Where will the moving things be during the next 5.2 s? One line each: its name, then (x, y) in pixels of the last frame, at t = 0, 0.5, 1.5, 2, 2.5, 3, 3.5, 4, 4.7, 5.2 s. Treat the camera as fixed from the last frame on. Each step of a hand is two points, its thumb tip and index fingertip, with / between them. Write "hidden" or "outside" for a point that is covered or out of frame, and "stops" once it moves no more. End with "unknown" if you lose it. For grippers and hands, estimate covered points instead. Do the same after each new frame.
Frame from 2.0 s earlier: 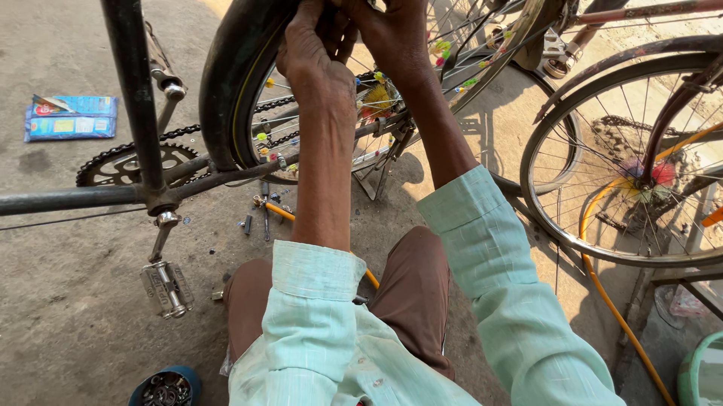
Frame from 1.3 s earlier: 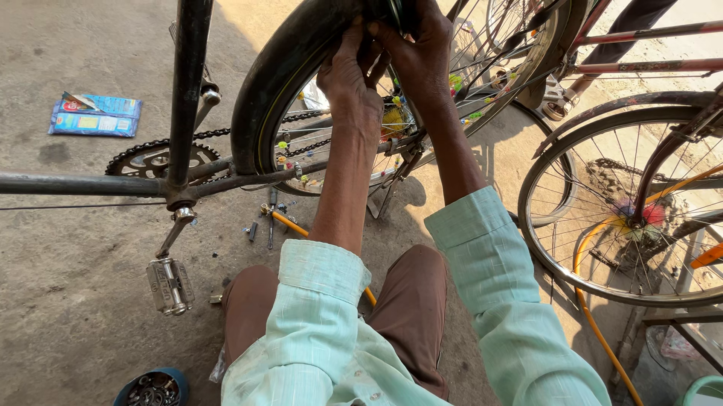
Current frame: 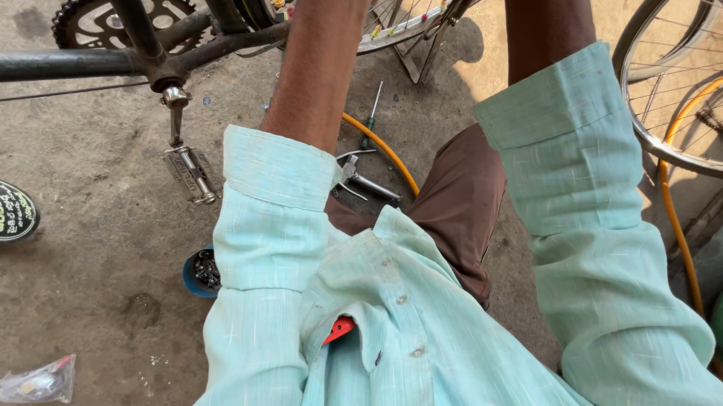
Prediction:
green-handled screwdriver: (371, 118) (371, 118) (408, 141) (425, 153) outside outside outside outside outside outside

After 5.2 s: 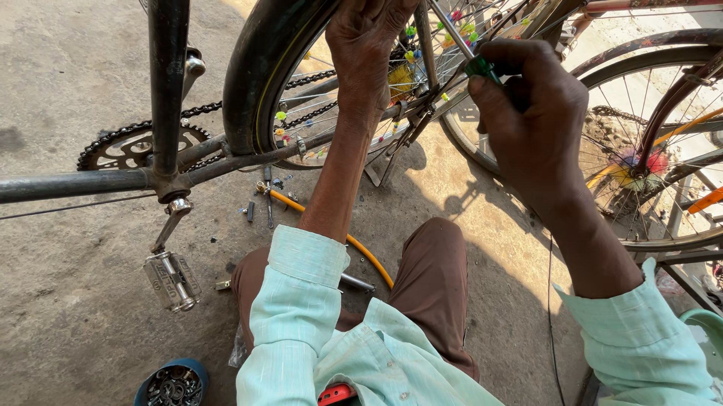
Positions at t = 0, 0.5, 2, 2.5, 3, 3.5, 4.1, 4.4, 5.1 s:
green-handled screwdriver: (471, 58) (487, 37) (501, 45) (518, 35) (483, 26) (497, 32) (499, 28) (498, 29) (491, 40)
left hand: (406, 5)/outside (397, 0)/(392, 7) (389, 4)/(385, 40) outside/(388, 34) outside outside (410, 2)/outside (413, 1)/outside outside
right hand: (481, 68)/(483, 54) (505, 60)/(497, 55) (510, 47)/(502, 34) (514, 56)/(523, 46) (495, 62)/(494, 35) (508, 56)/(514, 43) (519, 52)/(504, 39) (518, 64)/(507, 44) (500, 77)/(506, 35)

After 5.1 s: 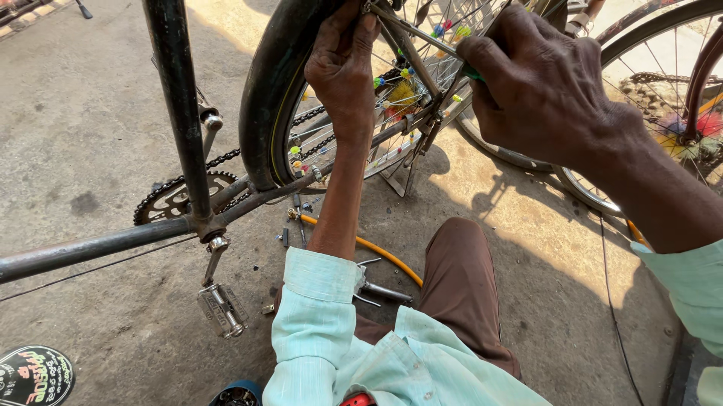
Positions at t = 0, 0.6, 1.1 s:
green-handled screwdriver: (452, 52) (473, 51) (482, 49)
left hand: (370, 24)/(359, 4) (381, 28)/(364, 3) (386, 29)/(366, 2)
right hand: (469, 83)/(464, 45) (482, 68)/(487, 48) (498, 71)/(493, 62)

